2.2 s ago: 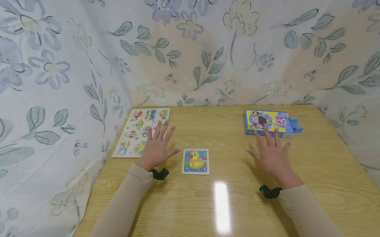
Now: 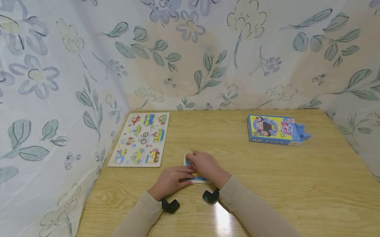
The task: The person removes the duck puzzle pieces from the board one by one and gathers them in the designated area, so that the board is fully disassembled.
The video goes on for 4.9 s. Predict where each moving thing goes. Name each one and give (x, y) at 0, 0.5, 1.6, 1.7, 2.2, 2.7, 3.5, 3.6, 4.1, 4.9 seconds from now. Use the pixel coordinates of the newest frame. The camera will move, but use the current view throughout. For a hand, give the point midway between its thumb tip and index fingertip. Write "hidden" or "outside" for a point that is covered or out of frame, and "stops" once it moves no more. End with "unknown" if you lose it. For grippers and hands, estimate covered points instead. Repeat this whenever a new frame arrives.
blue corner puzzle piece with orange beak: (188, 161) (189, 158) (231, 158) stops
yellow duck head puzzle piece: (197, 161) (197, 161) (197, 161) (197, 161) (197, 161) (196, 160) (195, 157) (196, 156) (240, 152) (246, 155)
right hand: (191, 162) (187, 160) (233, 156) (232, 155) (210, 153) (191, 164) (193, 158) (194, 156) (236, 151) (243, 155)

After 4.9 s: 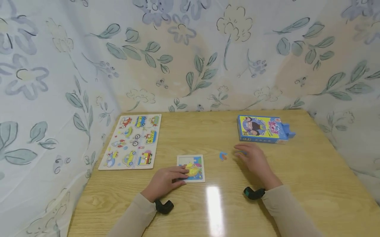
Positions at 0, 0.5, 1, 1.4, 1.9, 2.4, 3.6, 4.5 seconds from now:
blue-green corner puzzle piece with pink tip: (198, 160) hidden hidden hidden (199, 160) (223, 151) (256, 154) (256, 154)
left hand: (189, 180) (188, 181) (188, 181) (188, 180) (189, 180) (189, 183) (184, 171) (184, 170)
right hand: (234, 152) (193, 164) (193, 163) (194, 162) (195, 162) (219, 152) (206, 161) (197, 161)

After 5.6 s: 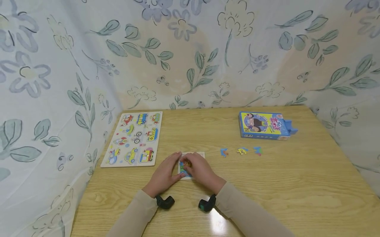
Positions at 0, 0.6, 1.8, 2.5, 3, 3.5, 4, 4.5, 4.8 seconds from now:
green, blue and yellow edge puzzle piece: (185, 164) (209, 157) (227, 166) stops
yellow cross-shaped puzzle piece: (192, 165) (192, 165) (192, 165) (191, 165) (194, 164) (242, 161) (245, 164) stops
right hand: (183, 165) (208, 158) (193, 165) (191, 166) (194, 164) (241, 159) (247, 164) (201, 165) (200, 168)

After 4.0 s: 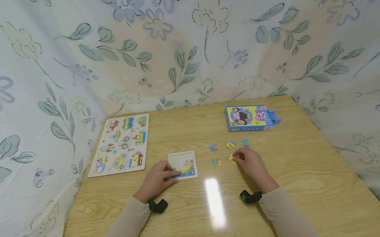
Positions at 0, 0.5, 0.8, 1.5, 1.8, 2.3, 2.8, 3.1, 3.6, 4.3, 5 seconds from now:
pink and yellow duck tail puzzle piece: (189, 163) (189, 163) (189, 164) (231, 149) (248, 159) stops
blue corner puzzle piece with yellow tab: (191, 171) (191, 171) (191, 171) (191, 171) (191, 171) (191, 171) (191, 171) (188, 176) (195, 175) (254, 172) (255, 171)
right hand: (235, 158) (190, 164) (189, 167) (228, 150) (249, 157) (241, 154) (190, 172) (189, 178) (198, 175) (257, 175) (203, 167)

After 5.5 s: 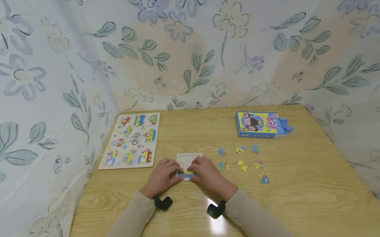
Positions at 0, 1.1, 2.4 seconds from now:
yellow and blue duck belly puzzle piece: (189, 174) (244, 181) (247, 180)
right hand: (190, 177) (246, 182) (182, 178)

